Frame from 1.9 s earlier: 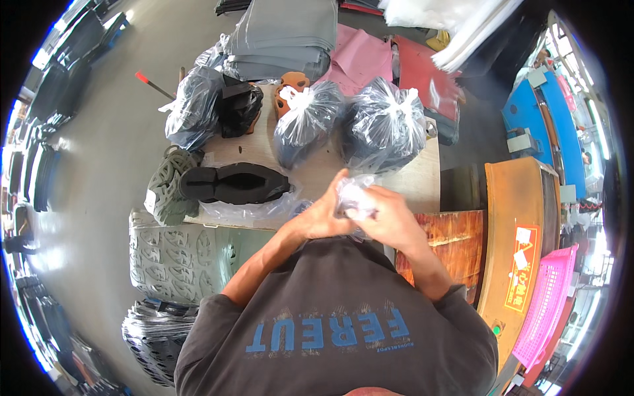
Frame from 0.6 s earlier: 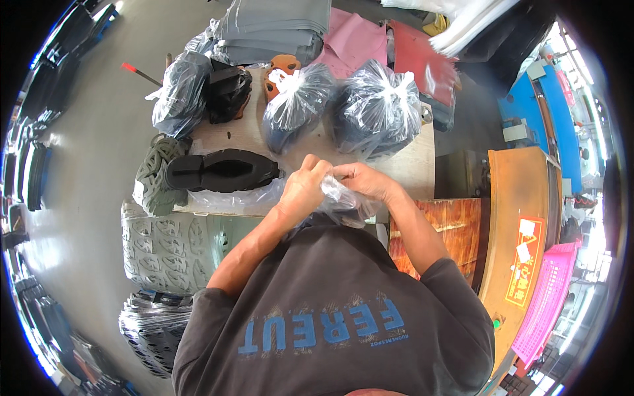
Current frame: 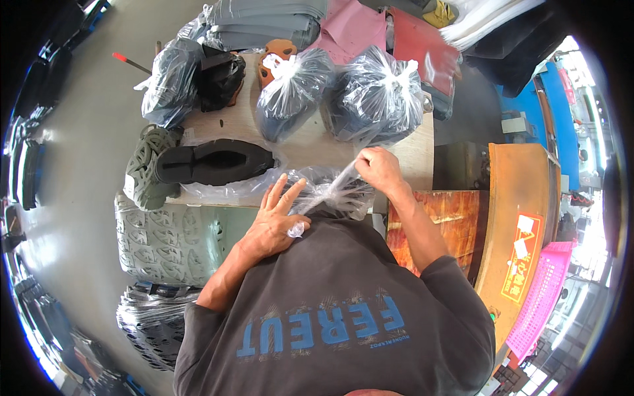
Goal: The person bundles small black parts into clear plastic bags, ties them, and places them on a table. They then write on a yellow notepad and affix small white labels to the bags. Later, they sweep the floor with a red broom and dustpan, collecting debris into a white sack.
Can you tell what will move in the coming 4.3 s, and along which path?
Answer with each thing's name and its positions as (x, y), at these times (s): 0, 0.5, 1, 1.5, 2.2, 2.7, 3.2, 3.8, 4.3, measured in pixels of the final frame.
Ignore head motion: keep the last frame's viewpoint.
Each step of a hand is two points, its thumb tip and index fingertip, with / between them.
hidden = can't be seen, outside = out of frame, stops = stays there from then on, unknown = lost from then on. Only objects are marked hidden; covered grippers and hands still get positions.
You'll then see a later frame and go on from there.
clear plastic bag of black parts: (330, 195) (339, 196) (322, 193) (311, 197) (322, 198) (329, 204) (335, 204) (330, 193) (327, 195)
left hand: (302, 226)/(306, 221) (337, 171)/(332, 171) (302, 220)/(296, 203) (309, 176)/(305, 193) (291, 233)/(286, 239) (330, 176)/(332, 138) (346, 181)/(347, 149) (309, 188)/(304, 186) (313, 192)/(304, 192)
right hand: (362, 155)/(363, 159) (349, 157)/(347, 148) (367, 149)/(356, 142) (314, 198)/(313, 194) (378, 145)/(373, 142) (371, 174)/(361, 155) (348, 176)/(347, 156) (372, 179)/(368, 178) (362, 185)/(360, 184)

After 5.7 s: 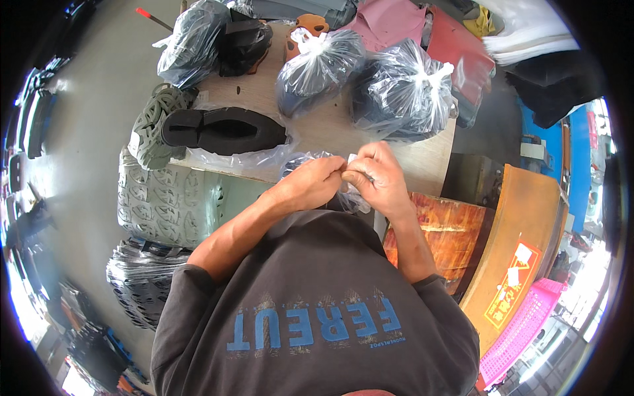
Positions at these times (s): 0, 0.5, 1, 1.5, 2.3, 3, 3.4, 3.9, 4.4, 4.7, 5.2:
clear plastic bag of black parts: (332, 193) (342, 194) (336, 192) (380, 190) (376, 187) (375, 187) (389, 189) (385, 184) (384, 185) (378, 183) (384, 186)
clear plastic bag of dark bluish parts: (316, 71) (316, 71) (316, 71) (316, 71) (319, 72) (359, 100) (364, 172) (346, 177) (343, 176) stops
left hand: (341, 172)/(343, 172) (342, 180)/(332, 181) (385, 252)/(372, 244) (441, 280)/(438, 256) (324, 55)/(312, 39) (381, 43)/(383, 53) (381, 138)/(381, 130) (351, 192)/(337, 190) (312, 188)/(306, 192) (335, 197)/(330, 188) (320, 178)/(317, 179)
right hand: (346, 171)/(353, 168) (343, 152)/(335, 160) (371, 210)/(349, 217) (397, 193)/(390, 193) (401, 187)/(402, 179) (398, 194)/(397, 191) (399, 195)/(396, 188) (395, 193)/(396, 182) (393, 195)/(397, 180) (385, 195)/(389, 178) (395, 207)/(408, 179)

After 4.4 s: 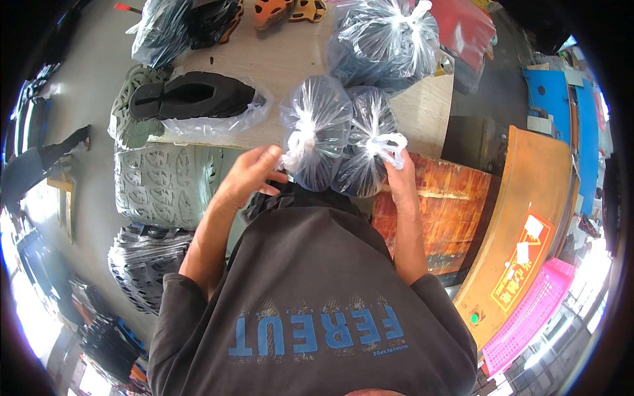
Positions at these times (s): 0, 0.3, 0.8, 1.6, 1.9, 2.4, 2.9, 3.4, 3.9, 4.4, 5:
clear plastic bag of black parts: (369, 143) (362, 140) (365, 140) (361, 142) (360, 151) (351, 154) (357, 147) (355, 163) (358, 160) (352, 154) (357, 142)
left hand: (278, 145)/(279, 153) (303, 152)/(300, 144) (284, 132)/(284, 135) (281, 118)/(285, 117) (323, 118)/(325, 110) (299, 108)/(302, 109) (298, 132)/(329, 111) (365, 125)/(367, 122) (353, 107)/(344, 102) (332, 111)/(339, 103) (326, 142)/(318, 137)
right hand: (380, 153)/(385, 137) (370, 153)/(375, 135) (379, 164)/(393, 132) (376, 132)/(372, 114) (322, 137)/(319, 119) (333, 113)/(330, 107) (380, 113)/(369, 104) (377, 118)/(364, 105) (356, 129)/(356, 117) (355, 115)/(345, 102) (378, 131)/(364, 111)

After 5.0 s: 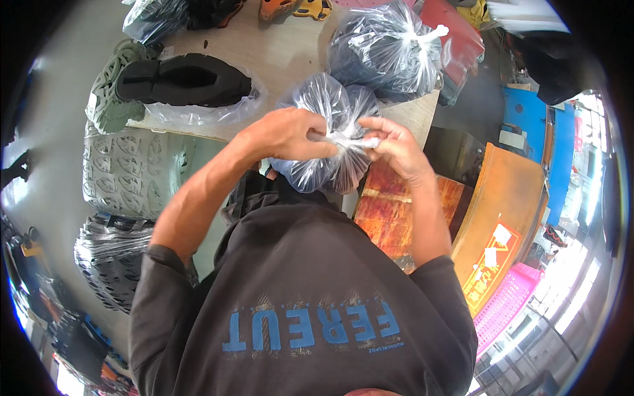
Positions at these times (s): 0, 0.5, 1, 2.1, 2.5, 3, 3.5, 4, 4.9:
clear plastic bag of black parts: (355, 148) (357, 140) (360, 131) (367, 148) (360, 149) (361, 141) (359, 142) (358, 133) (363, 123)
clear plastic bag of dark bluish parts: (315, 129) (316, 128) (319, 125) (324, 134) (317, 125) (316, 132) (315, 127) (316, 126) (320, 112)
left hand: (327, 146)/(316, 139) (310, 140)/(297, 141) (312, 142)/(296, 140) (349, 118)/(361, 118) (353, 129)/(356, 125) (335, 128)/(335, 125) (322, 141)/(314, 128) (310, 140)/(305, 137) (333, 123)/(328, 133)
right hand: (376, 141)/(363, 119) (360, 144)/(360, 146) (377, 147)/(377, 144) (377, 142)/(370, 136) (367, 134)/(360, 121) (374, 141)/(371, 131) (371, 139)/(370, 137) (361, 145)/(371, 148) (380, 157)/(387, 150)

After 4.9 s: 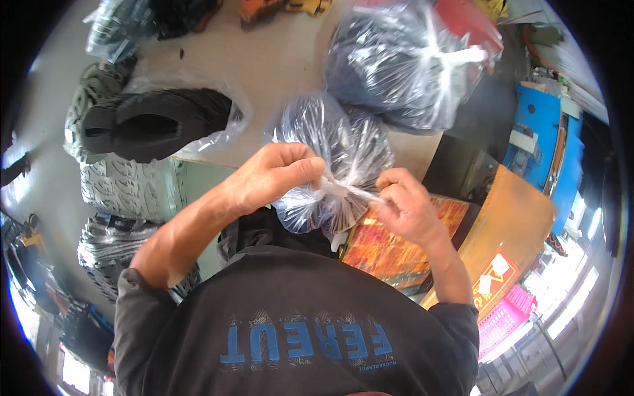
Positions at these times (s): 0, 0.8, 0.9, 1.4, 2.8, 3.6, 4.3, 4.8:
clear plastic bag of black parts: (361, 168) (360, 226) (360, 227) (360, 226) (350, 226) (376, 202) (386, 204) (304, 241)
clear plastic bag of dark bluish parts: (309, 153) (311, 178) (311, 174) (311, 178) (310, 187) (348, 223) (355, 270) (251, 224)
left hand: (322, 175)/(317, 183) (339, 181)/(323, 172) (340, 181)/(325, 171) (335, 185)/(321, 173) (330, 178)/(330, 170) (347, 196)/(330, 201) (394, 221)/(383, 235) (269, 216)/(267, 194)
right hand: (376, 205)/(385, 200) (337, 148)/(328, 142) (340, 149)/(331, 142) (337, 162)/(330, 162) (350, 158)/(341, 167) (372, 176)/(380, 162) (370, 194)/(373, 179) (379, 192)/(393, 177)

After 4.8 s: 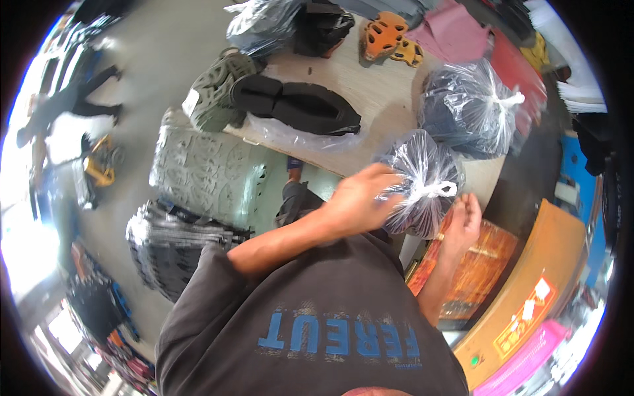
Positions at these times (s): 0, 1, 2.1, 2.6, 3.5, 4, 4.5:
clear plastic bag of black parts: (436, 193) (400, 166) stops
clear plastic bag of dark bluish parts: (408, 173) (344, 118) stops
clear bag with stack of black shoe uppers: (296, 109) (301, 114) (276, 96) (252, 78) (298, 94) (270, 88) (247, 118)
left hand: (391, 197)/(390, 181) (241, 110)/(242, 109) (224, 86)/(223, 78) (202, 71)/(220, 52) (264, 86)/(267, 61) (234, 56)/(254, 63) (213, 102)/(230, 108)
right hand: (459, 202)/(467, 193) (383, 145)/(387, 141) (375, 121)/(404, 104) (341, 139)/(380, 93) (342, 112)/(352, 87) (390, 84)/(372, 87) (354, 110)/(339, 115)

